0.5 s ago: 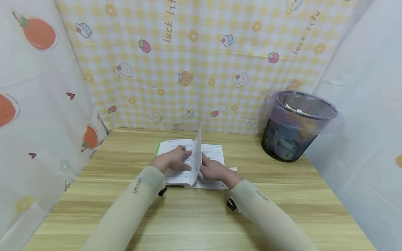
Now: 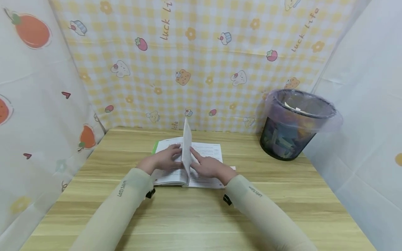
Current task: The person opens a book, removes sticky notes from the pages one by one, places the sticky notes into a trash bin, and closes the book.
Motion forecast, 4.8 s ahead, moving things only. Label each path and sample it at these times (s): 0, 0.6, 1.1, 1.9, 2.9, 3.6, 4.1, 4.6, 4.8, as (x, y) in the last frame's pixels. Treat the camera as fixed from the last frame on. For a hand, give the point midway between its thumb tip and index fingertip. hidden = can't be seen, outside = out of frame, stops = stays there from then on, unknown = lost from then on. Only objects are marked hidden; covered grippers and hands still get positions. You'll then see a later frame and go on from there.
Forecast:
left hand: (182, 157) (156, 155) (184, 153) (193, 166) (193, 168) (193, 168) (192, 167) (178, 155) (172, 156)
right hand: (188, 155) (179, 159) (179, 159) (193, 164) (215, 158) (203, 154) (195, 158) (193, 162) (187, 157)

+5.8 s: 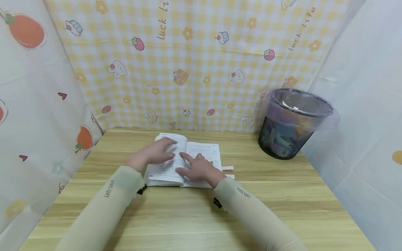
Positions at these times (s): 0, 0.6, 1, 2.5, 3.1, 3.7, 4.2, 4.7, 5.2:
left hand: (171, 148) (188, 163) (190, 167) (191, 168) (191, 168) (187, 161) (168, 154) (154, 143) (182, 153)
right hand: (175, 161) (185, 170) (192, 169) (219, 167) (209, 154) (197, 155) (183, 163) (174, 170) (174, 170)

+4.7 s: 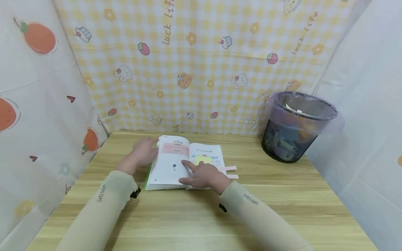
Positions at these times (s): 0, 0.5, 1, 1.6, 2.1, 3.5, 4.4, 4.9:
yellow square sticky note: (203, 162) (203, 162) (203, 162) (203, 163) (202, 163) (237, 119) (292, 103) hidden
left hand: (158, 145) (186, 155) (191, 165) stops
right hand: (178, 171) (178, 172) (191, 176) (207, 160) (205, 160) (245, 124) (314, 110) (281, 102)

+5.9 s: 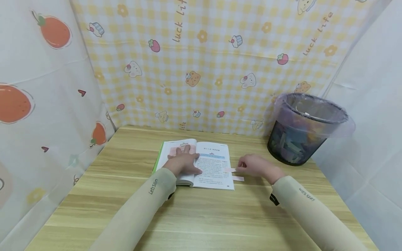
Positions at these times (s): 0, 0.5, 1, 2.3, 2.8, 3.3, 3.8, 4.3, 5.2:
pink sticky tab: (233, 169) (234, 169) (235, 166) (323, 105) hidden hidden hidden hidden hidden
right hand: (237, 171) (238, 172) (241, 169) (326, 108) (305, 106) (240, 152) (227, 163) (228, 166) (213, 155)

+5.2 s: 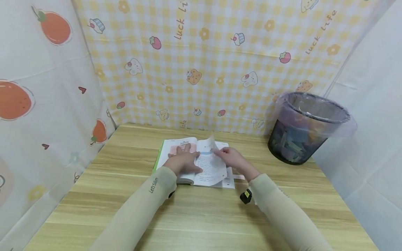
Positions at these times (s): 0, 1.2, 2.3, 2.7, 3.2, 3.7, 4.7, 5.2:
right hand: (214, 154) (188, 165) (185, 165) (196, 166) (228, 168) (226, 170) (225, 154) (215, 159)

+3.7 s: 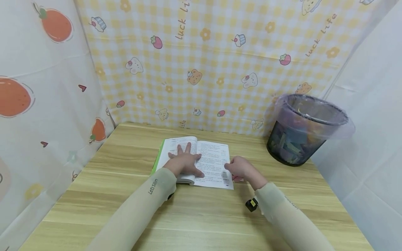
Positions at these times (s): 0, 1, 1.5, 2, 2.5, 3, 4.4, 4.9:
left hand: (200, 166) (200, 166) (199, 165) (190, 157) (168, 158) (157, 143) (197, 165) unknown
right hand: (225, 170) (225, 154) (214, 159) (201, 166) (191, 160) (183, 165) (204, 160) (212, 156)

